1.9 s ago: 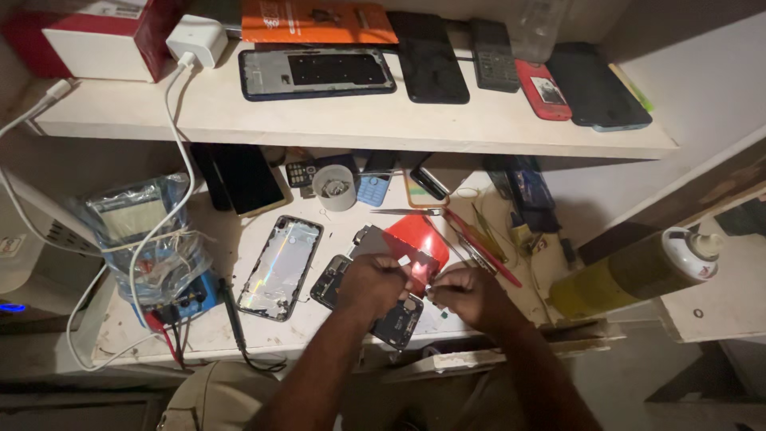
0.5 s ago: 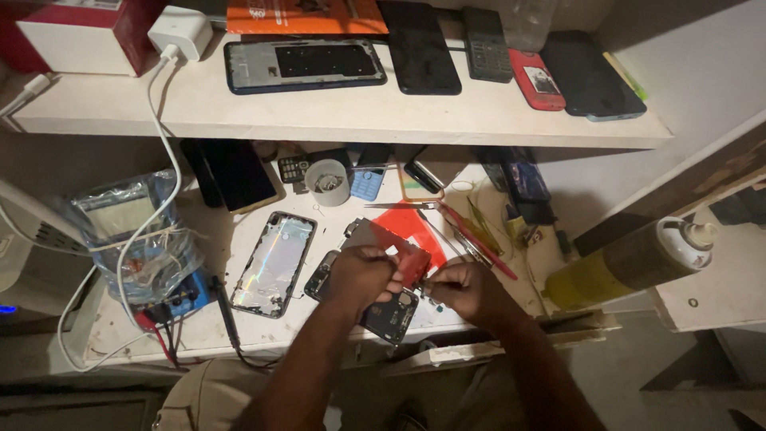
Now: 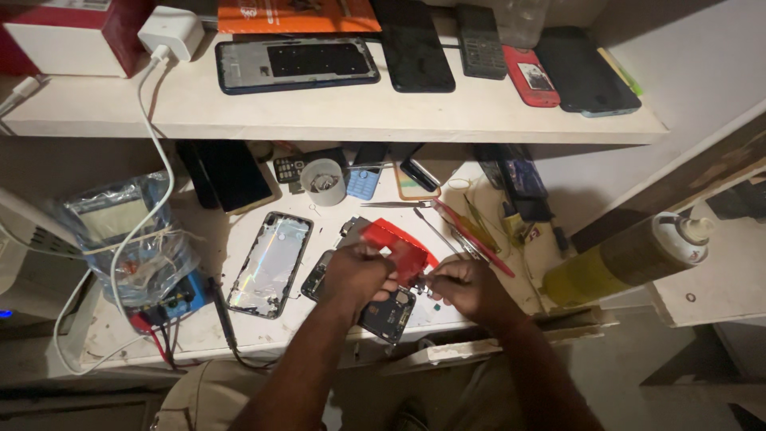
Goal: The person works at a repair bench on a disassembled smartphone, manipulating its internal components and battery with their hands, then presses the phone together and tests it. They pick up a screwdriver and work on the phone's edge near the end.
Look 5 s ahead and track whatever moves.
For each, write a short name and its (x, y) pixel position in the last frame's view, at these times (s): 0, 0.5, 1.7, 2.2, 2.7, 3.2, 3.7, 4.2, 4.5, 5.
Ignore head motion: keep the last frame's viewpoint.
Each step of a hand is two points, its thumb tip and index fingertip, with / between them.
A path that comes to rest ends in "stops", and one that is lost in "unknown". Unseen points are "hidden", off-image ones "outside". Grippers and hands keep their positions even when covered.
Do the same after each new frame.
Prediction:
red protective film: (401, 248) (389, 248) (388, 243) (388, 243) (382, 237) (389, 246) (390, 247) (383, 244) (374, 241) (361, 231)
left hand: (390, 266)/(388, 263) (392, 261)/(384, 260) (386, 268)/(382, 260) (390, 273)/(383, 260) (390, 273)/(385, 260) (391, 275)/(384, 262) (391, 272)/(387, 261) (382, 267)/(376, 260) (376, 264)/(368, 257) (366, 254)/(354, 236)
right hand: (432, 284)/(430, 292) (433, 287)/(433, 293) (435, 289)/(447, 294) (437, 286)/(439, 262) (416, 287)/(400, 275) (428, 290)/(416, 281) (432, 289)/(417, 282) (435, 289)/(423, 282) (436, 290)/(420, 279) (436, 278)/(430, 273)

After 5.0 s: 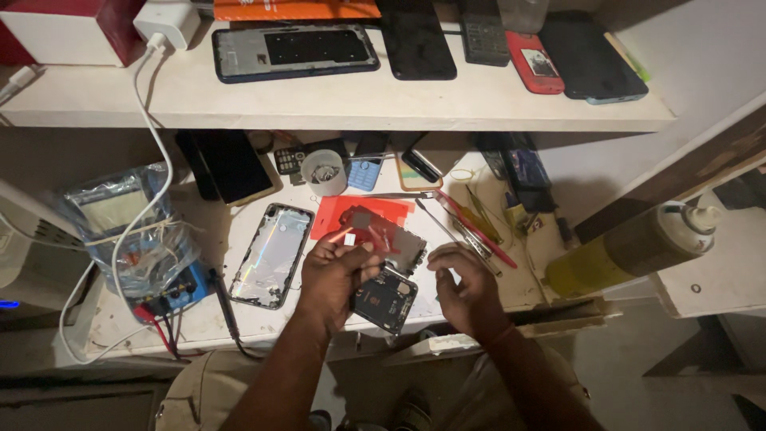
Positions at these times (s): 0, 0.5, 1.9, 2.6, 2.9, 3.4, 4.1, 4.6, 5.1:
red protective film: (363, 223) (369, 223) (506, 211) stops
left hand: (368, 246)/(356, 228) (373, 252)/(363, 253) (365, 250)/(363, 241) (356, 244)/(354, 235) (359, 269)/(363, 257) (363, 291)/(359, 262) (361, 308)/(374, 262) stops
right hand: (439, 270)/(433, 265) (452, 246)/(435, 229) (521, 215)/(512, 244) (429, 291)/(411, 269) (428, 294)/(410, 271) (427, 272)/(415, 255) (442, 279)/(440, 270) (443, 287)/(441, 277) (415, 259)/(421, 230)

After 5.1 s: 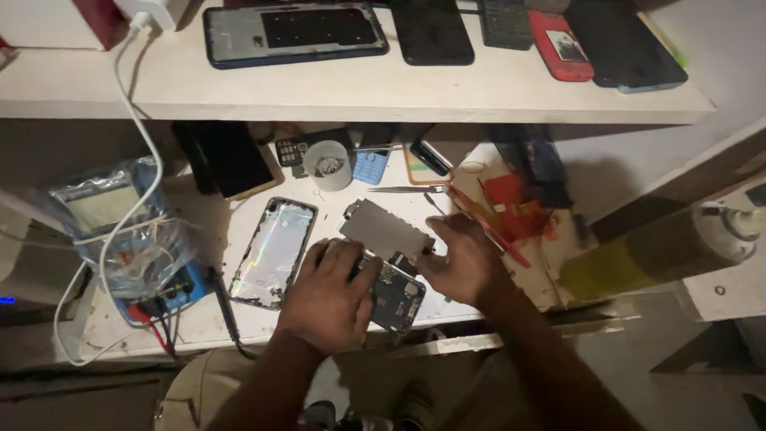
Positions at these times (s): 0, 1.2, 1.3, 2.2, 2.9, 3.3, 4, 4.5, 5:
phone screen assembly with grey back: (387, 232) (433, 234) (429, 247) (414, 255) (407, 253) (403, 254) (407, 257) (404, 255) (403, 252)
left hand: (366, 300)/(373, 258) (377, 298)/(379, 259) (379, 297)/(379, 256) (396, 317)/(371, 250) (395, 317)/(373, 252) (393, 318)/(371, 254) (383, 319)/(373, 254) (393, 316)/(373, 251) (394, 316)/(377, 249)
right hand: (422, 254)/(428, 224) (463, 254)/(469, 242) (450, 289)/(460, 253) (448, 271)/(440, 252) (445, 272)/(438, 256) (435, 285)/(424, 263) (423, 326)/(411, 313) (428, 301)/(416, 282) (402, 281)/(395, 261)

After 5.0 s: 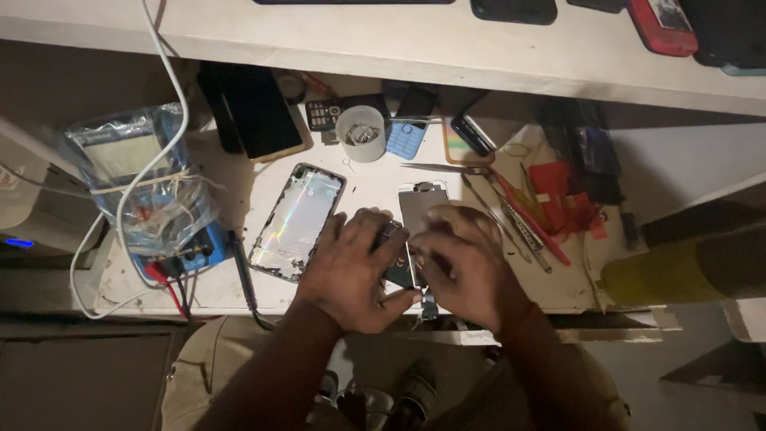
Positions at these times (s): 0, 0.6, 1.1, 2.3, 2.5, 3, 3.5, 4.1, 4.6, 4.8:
right hand: (424, 265)/(419, 243) (429, 267)/(429, 260) (432, 281)/(436, 278) (439, 326)/(437, 317) (440, 325)/(437, 316) (433, 326)/(434, 316) (461, 315)/(468, 299) (457, 313)/(447, 284) stops

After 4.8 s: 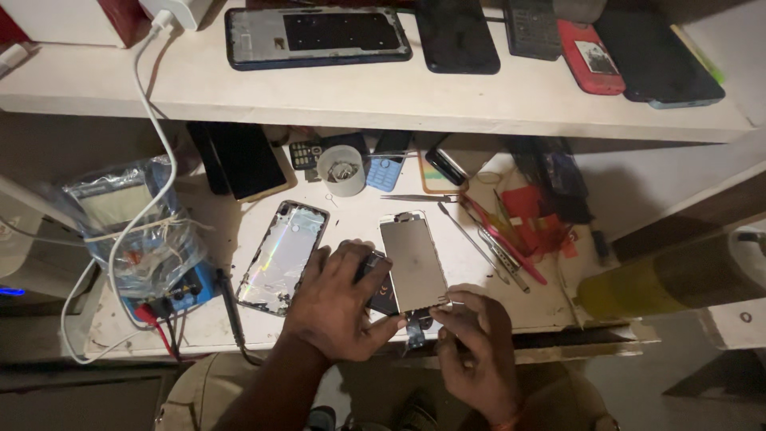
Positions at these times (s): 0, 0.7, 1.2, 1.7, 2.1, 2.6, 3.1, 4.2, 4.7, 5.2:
phone screen assembly with grey back: (413, 262) (415, 262) (417, 263) (416, 255) (419, 252) (429, 222) (410, 242) stops
open phone body with battery: (378, 283) (379, 283) (379, 284) (383, 285) (385, 287) (399, 293) (403, 303) stops
left hand: (398, 322)/(380, 261) (397, 321)/(379, 260) (393, 315)/(386, 259) (396, 318)/(381, 258) (399, 318)/(381, 256) (386, 324)/(380, 260) (397, 333)/(389, 284) (395, 330)/(390, 266) stops
right hand: (447, 334)/(436, 310) (445, 324)/(452, 293) (428, 318)/(457, 276) (425, 281)/(443, 259) (440, 260)/(446, 261) (467, 228)/(462, 225) (440, 233)/(437, 228) (460, 311)/(439, 280) (449, 305)/(433, 286) (437, 294)/(427, 265)

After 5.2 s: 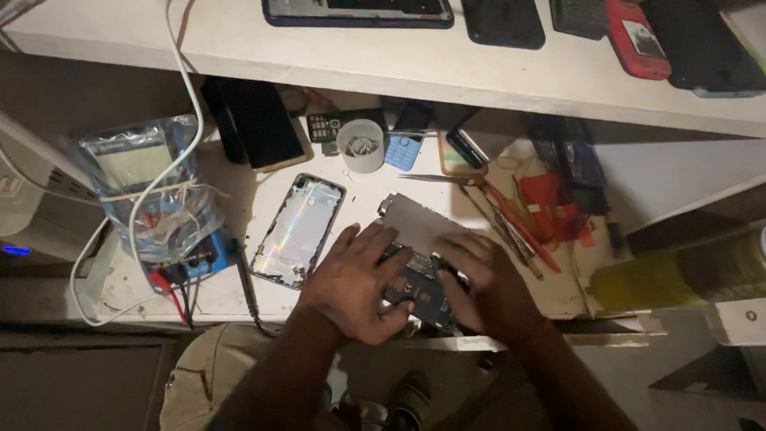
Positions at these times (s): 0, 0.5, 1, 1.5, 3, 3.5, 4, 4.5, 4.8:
left hand: (402, 311)/(403, 249) (402, 311)/(403, 249) (404, 311)/(403, 249) (403, 310)/(403, 253) (376, 271)/(355, 224) (373, 274)/(354, 221) (375, 273)/(360, 220) (379, 276)/(373, 231) (380, 274)/(385, 232)
right hand: (446, 278)/(438, 248) (449, 276)/(438, 260) (453, 293)/(437, 271) (456, 296)/(439, 271) (459, 285)/(466, 249) (454, 270)/(462, 242) (453, 286)/(460, 253) (440, 278)/(442, 252) (443, 277)/(446, 253)

